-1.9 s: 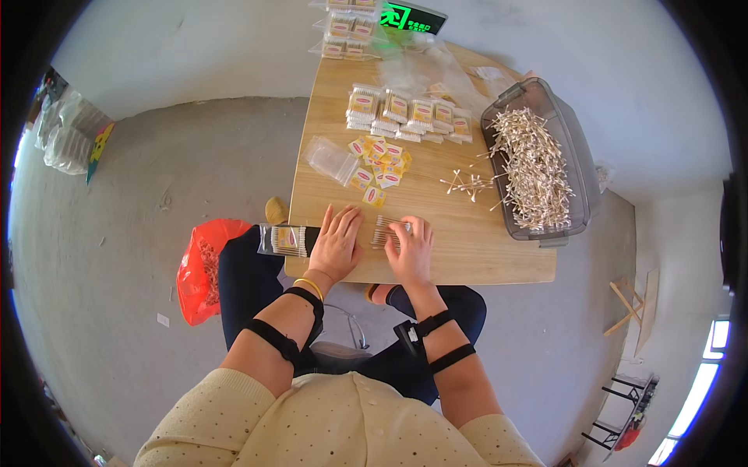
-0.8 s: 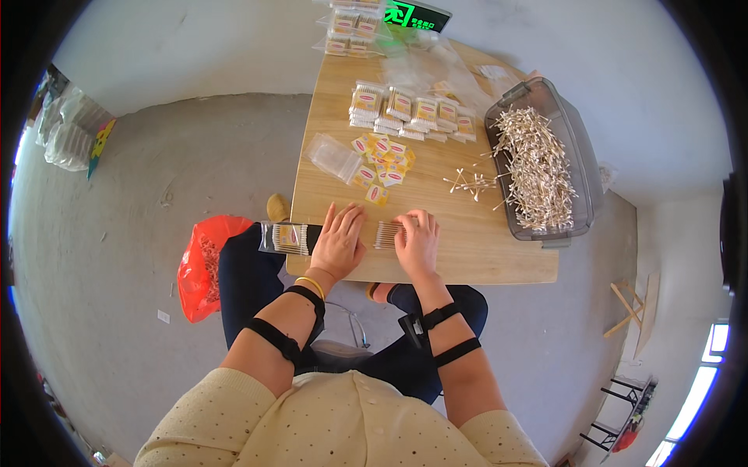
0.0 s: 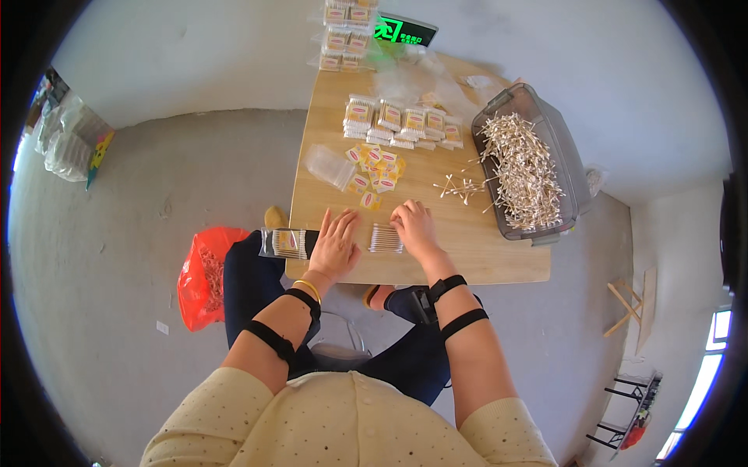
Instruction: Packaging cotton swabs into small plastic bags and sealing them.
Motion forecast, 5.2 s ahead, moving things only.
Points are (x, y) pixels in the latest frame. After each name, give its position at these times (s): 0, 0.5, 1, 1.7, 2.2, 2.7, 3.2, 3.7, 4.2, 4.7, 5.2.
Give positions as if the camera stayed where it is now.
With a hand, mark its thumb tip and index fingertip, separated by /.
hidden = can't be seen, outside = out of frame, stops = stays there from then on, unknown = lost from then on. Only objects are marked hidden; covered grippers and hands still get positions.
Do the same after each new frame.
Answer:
single cotton swab: hidden hidden (383, 241) (327, 280) (286, 296) hidden hidden hidden hidden hidden hidden
single cotton swab: hidden hidden hidden hidden hidden hidden (450, 192) (424, 178) (385, 227) hidden hidden
left hand: (353, 244)/(359, 218) (363, 248)/(371, 225) (365, 251)/(359, 235) (316, 282)/(317, 277) (268, 293)/(270, 288) (199, 282)/(189, 274) (225, 276)/(223, 266) (247, 268)/(247, 256) (350, 271)/(352, 248) (376, 266)/(360, 225) (375, 263)/(358, 224)
right hand: (394, 221)/(394, 219) (392, 230)/(393, 227) (384, 241)/(383, 236) (343, 288)/(345, 289) (315, 299)/(310, 300) (327, 293)/(327, 280) (444, 205)/(446, 200) (420, 183)/(422, 184) (390, 230)/(386, 226) (373, 257)/(395, 222) (365, 258)/(385, 222)

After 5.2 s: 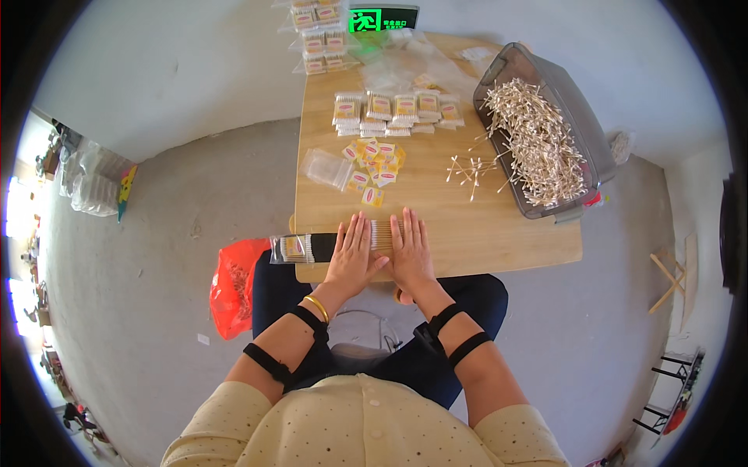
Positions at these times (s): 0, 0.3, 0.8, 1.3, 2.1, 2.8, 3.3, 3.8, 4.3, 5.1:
single cotton swab: hidden hidden hidden (366, 257) (225, 291) hidden hidden hidden hidden hidden
single cotton swab: hidden hidden hidden hidden hidden (449, 162) (393, 226) hidden hidden hidden
left hand: (387, 259)/(367, 221) (383, 262)/(378, 228) (384, 261)/(380, 231) (359, 258)/(353, 256) (218, 297)/(213, 298) (234, 300)/(229, 301) (295, 277)/(293, 272) (347, 273)/(343, 270) (355, 276)/(344, 262) unknown
right hand: (379, 255)/(395, 216) (394, 243)/(399, 213) (394, 226)/(395, 227) (376, 259)/(377, 254) (346, 257)/(349, 249) (449, 169)/(453, 174) (402, 224)/(402, 224) (402, 229)/(397, 220) (398, 269)/(388, 253) (397, 256)/(388, 241)

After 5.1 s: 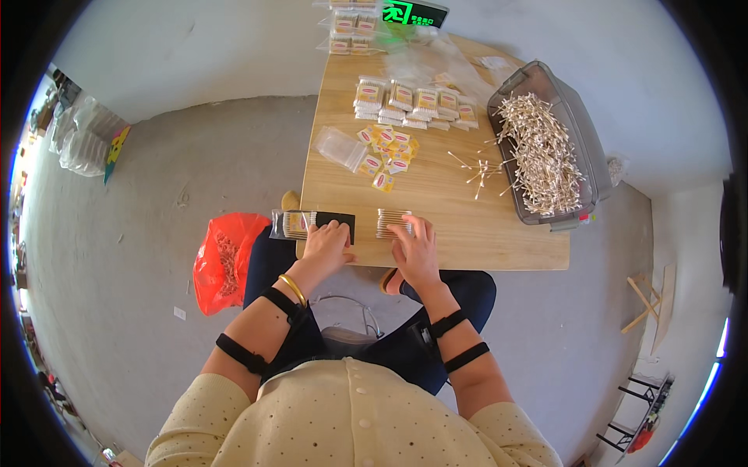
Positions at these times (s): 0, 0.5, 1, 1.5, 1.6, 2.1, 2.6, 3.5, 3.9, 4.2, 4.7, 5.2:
bunch of cotton swabs: (393, 223) (393, 223) (391, 224) (390, 223) (391, 224) (390, 226) (389, 227) (328, 227) (321, 225) (312, 225) (310, 224) hidden
right hand: (398, 244)/(391, 228) (398, 238)/(393, 224) (399, 232)/(394, 219) (401, 224)/(395, 215) (401, 222)/(396, 212) (393, 245)/(409, 209) (378, 247)/(400, 211) (329, 243)/(345, 209) (319, 244)/(330, 209) (315, 246)/(342, 208) (302, 247)/(329, 207) (444, 201)/(458, 178)

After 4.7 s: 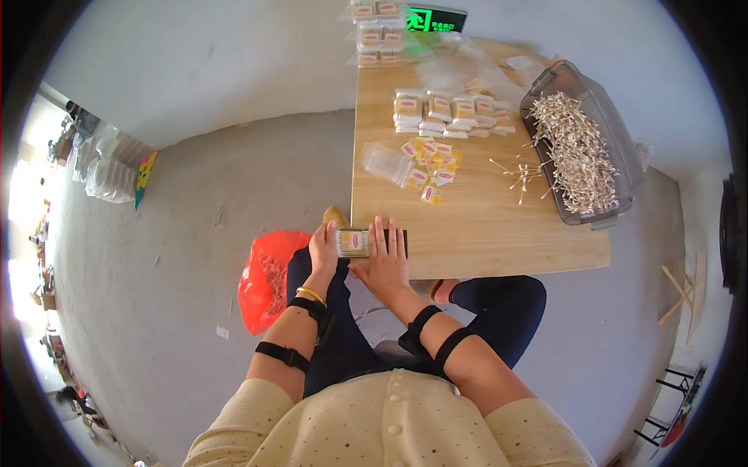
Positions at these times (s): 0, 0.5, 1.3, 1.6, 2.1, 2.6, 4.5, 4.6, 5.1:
bunch of cotton swabs: (521, 176) (521, 176) (492, 201) (487, 222) (486, 227) (473, 228) stops
single cotton swab: hidden hidden hidden hidden hidden hidden (462, 236) (439, 253) (247, 287)
left hand: (331, 220)/(331, 233) (319, 224)/(313, 220) (425, 256)/(424, 236) (463, 246)/(466, 213) (459, 232)/(463, 222) (449, 240)/(460, 218) (451, 241)/(447, 217) (432, 255)/(429, 252) (251, 289)/(247, 289)
right hand: (350, 266)/(374, 224) (485, 209)/(497, 185) (482, 209)/(487, 201) (479, 235)/(482, 218) (495, 230)/(499, 222) (473, 196)/(480, 190) (467, 238)/(466, 238) (450, 254)/(447, 253) (342, 259)/(343, 257)

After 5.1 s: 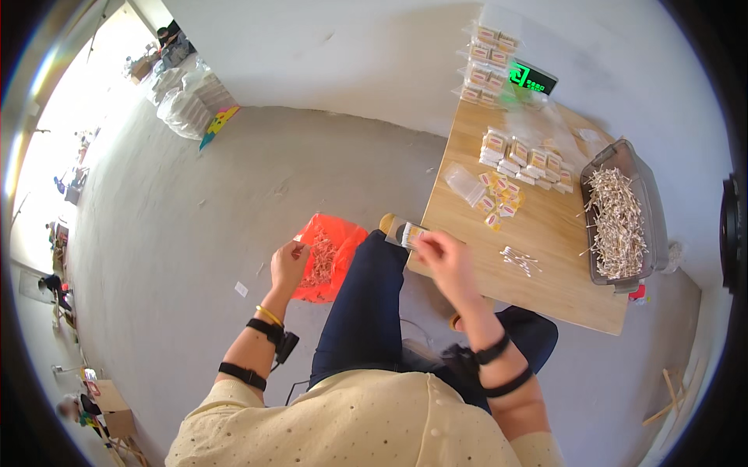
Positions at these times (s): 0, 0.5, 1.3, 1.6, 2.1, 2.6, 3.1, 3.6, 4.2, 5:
bunch of cotton swabs: (520, 260) (520, 260) (520, 260) (520, 260) (516, 265) (510, 266) (513, 262) (504, 261) (504, 264) (505, 253)
few cotton swabs: hidden hidden (576, 214) (542, 225) hidden hidden hidden hidden hidden hidden
single cotton swab: hidden hidden hidden (567, 194) (565, 198) (539, 238) (521, 255) hidden hidden hidden
left hand: (308, 248)/(303, 247) (314, 240)/(314, 227) (466, 285)/(477, 276) (481, 279)/(490, 269) (501, 281)/(514, 250) (499, 246)/(507, 238) (496, 274)/(510, 250) (493, 277)/(509, 252) (498, 297)/(508, 259) (507, 284)/(515, 243)
right hand: (416, 241)/(415, 242) (472, 248)/(472, 248) (557, 218)/(572, 216) (536, 247)/(545, 236) (557, 209)/(563, 199) (542, 250)/(543, 243) (541, 265)/(543, 254) (544, 261)/(543, 248) (537, 271)/(540, 261) (536, 270)/(540, 259)

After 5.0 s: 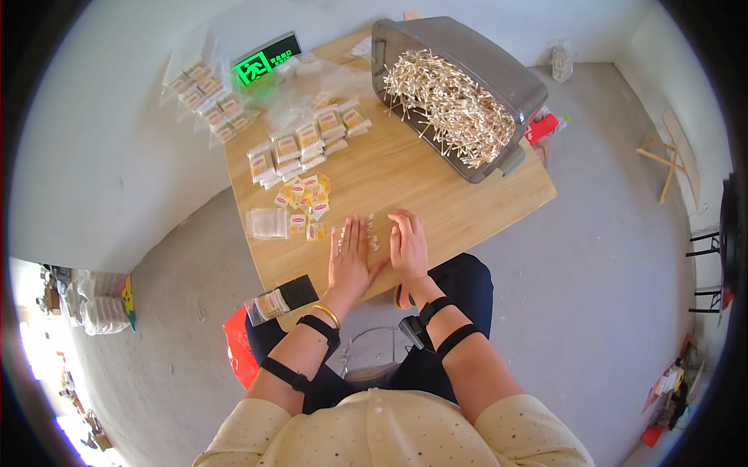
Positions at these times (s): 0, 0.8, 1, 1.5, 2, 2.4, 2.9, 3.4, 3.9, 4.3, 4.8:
left hand: (387, 259)/(361, 221) (365, 266)/(331, 229) (365, 272)/(332, 237) (373, 261)/(344, 228) (341, 272)/(330, 247) (339, 275)/(334, 255) stops
right hand: (397, 228)/(393, 215) (382, 243)/(383, 217) (369, 262)/(376, 221) (363, 263)/(366, 224) (379, 275)/(373, 249) (373, 283)/(363, 260) (372, 278)/(365, 257) (370, 265)/(369, 250) (369, 255)/(367, 243) (371, 247)/(366, 237) (372, 240)/(365, 233)

